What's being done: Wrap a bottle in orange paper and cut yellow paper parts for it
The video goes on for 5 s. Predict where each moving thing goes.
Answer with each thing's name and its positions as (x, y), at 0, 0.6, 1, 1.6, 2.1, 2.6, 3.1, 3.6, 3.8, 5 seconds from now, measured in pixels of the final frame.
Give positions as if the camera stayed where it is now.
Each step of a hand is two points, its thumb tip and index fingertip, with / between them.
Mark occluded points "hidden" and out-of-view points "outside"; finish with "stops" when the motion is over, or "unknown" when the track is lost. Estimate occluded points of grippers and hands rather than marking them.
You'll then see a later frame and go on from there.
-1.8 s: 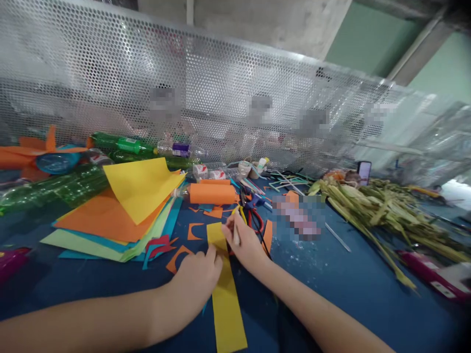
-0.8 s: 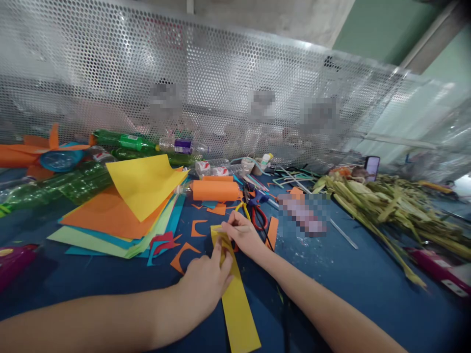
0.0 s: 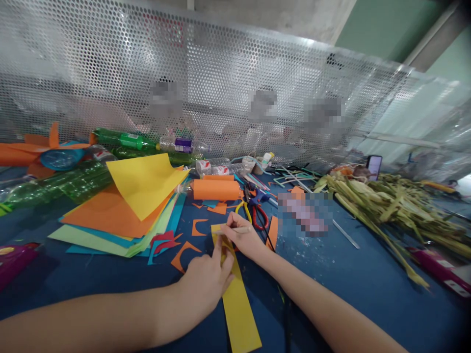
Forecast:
slim grey pen: (234, 229) (235, 229) (236, 229) (239, 229) (240, 229) (242, 229) (238, 230) (234, 231) (234, 232) (245, 226)
right hand: (223, 227)/(230, 230) (223, 224)/(231, 228) (225, 223)/(233, 228) (228, 221)/(236, 228) (235, 223)/(242, 228) (237, 224)/(245, 229) (226, 222)/(234, 228) (222, 225)/(231, 230) (222, 226)/(230, 230) (239, 219)/(247, 226)

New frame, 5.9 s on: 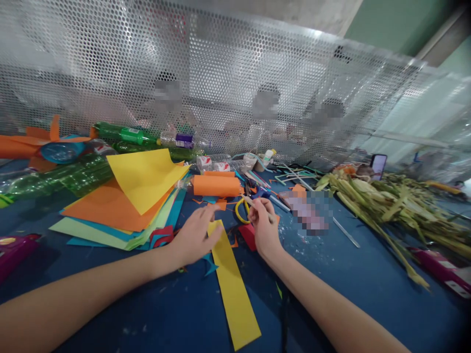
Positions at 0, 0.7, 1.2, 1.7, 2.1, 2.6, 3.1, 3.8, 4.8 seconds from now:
yellow paper strip: (232, 280) (232, 280) (232, 280) (232, 280) (232, 280) (231, 281) (224, 276) (226, 263) (226, 245)
slim grey pen: (258, 209) (239, 219) (227, 215) (222, 218) (222, 219) (250, 213) (265, 218) (288, 224) (288, 224)
scissors with yellow and red handles: (245, 203) (245, 203) (245, 203) (245, 203) (245, 203) (245, 203) (245, 203) (247, 204) (254, 202)
left hand: (219, 225)/(221, 211) (212, 219)/(219, 203) (206, 210)/(210, 200) (205, 199)/(207, 188) (207, 199)/(213, 189) (218, 220)/(216, 205) (215, 228)/(215, 220) (221, 217)/(221, 215) (215, 205)/(213, 200)
right hand: (258, 202)/(257, 207) (233, 213)/(240, 219) (232, 212)/(233, 213) (226, 218)/(221, 217) (225, 220)/(218, 218) (246, 210)/(239, 195) (273, 213)/(270, 211) (243, 221)/(245, 216) (265, 192)/(245, 205)

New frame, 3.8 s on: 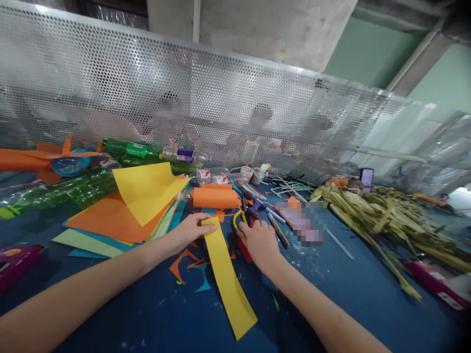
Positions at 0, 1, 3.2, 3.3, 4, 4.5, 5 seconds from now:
yellow paper strip: (224, 273) (224, 254) (211, 231) (211, 233) (211, 235) (213, 230) (217, 230)
scissors with yellow and red handles: (244, 216) (250, 213) (236, 229) stops
left hand: (220, 228)/(219, 226) (214, 216)/(212, 212) (224, 191)/(225, 197) (224, 191)/(225, 198) (225, 194)/(224, 202) (227, 201)/(230, 197) (230, 203)/(230, 201)
right hand: (240, 233)/(242, 228) (260, 204)/(242, 216) unknown

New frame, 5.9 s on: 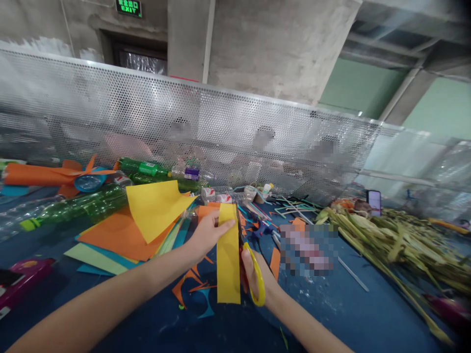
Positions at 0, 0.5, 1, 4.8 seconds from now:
yellow paper strip: (228, 251) (222, 249) (215, 245) (193, 222)
left hand: (237, 222)/(237, 219) (235, 220)/(235, 219) (233, 219)/(233, 215) (222, 218)/(226, 229)

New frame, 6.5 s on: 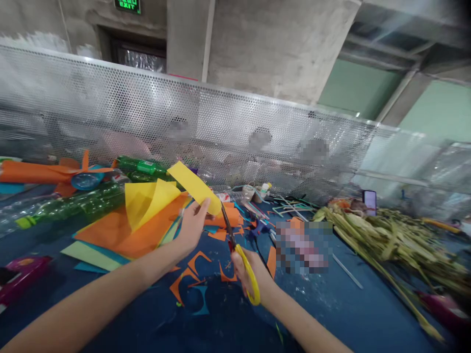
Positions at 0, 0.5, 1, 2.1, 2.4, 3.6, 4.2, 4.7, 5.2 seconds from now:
yellow paper strip: (194, 186) (199, 184) (201, 183) (206, 196) (220, 210) (210, 235) (219, 248) (219, 252) (226, 257)
scissors with yellow and red handles: (234, 245) (235, 246) (236, 244) (237, 245) (249, 234) (240, 241) (241, 245) stops
left hand: (210, 201)/(213, 205) (216, 205)/(215, 217) (220, 207)/(219, 222) (218, 206)/(216, 217) (228, 217)/(227, 228) (223, 213)/(223, 214) (231, 219)/(230, 228) (233, 220)/(231, 229) (234, 223)/(233, 231)
right hand: (229, 253)/(236, 267) (233, 254)/(227, 271) (235, 252)/(229, 267) (232, 249)/(240, 266) (232, 243)/(242, 247) (240, 242)/(227, 257) (236, 251)/(228, 254) (236, 250)/(232, 258) unknown

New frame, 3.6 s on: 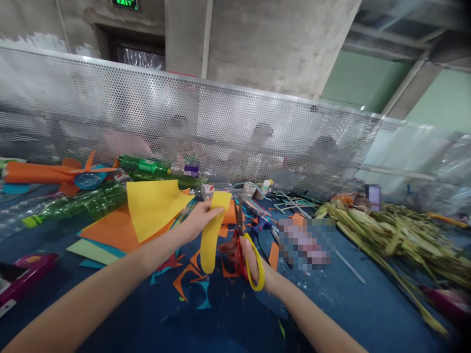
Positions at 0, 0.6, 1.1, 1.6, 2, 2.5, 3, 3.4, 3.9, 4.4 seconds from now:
yellow paper strip: (211, 231) (220, 244) (220, 248) (227, 253) (228, 254) (229, 254) (227, 251) (219, 244) (209, 234) (206, 224)
left hand: (224, 209)/(223, 211) (232, 216)/(231, 224) (233, 217)/(232, 225) (235, 219)/(234, 227) (234, 219)/(235, 226) (236, 218)/(236, 227) (234, 219)/(235, 225) (232, 216)/(229, 223) (228, 214)/(223, 221) (222, 210)/(221, 213)
right hand: (241, 238)/(228, 253) (237, 247)/(229, 250) (237, 246)/(233, 254) unknown

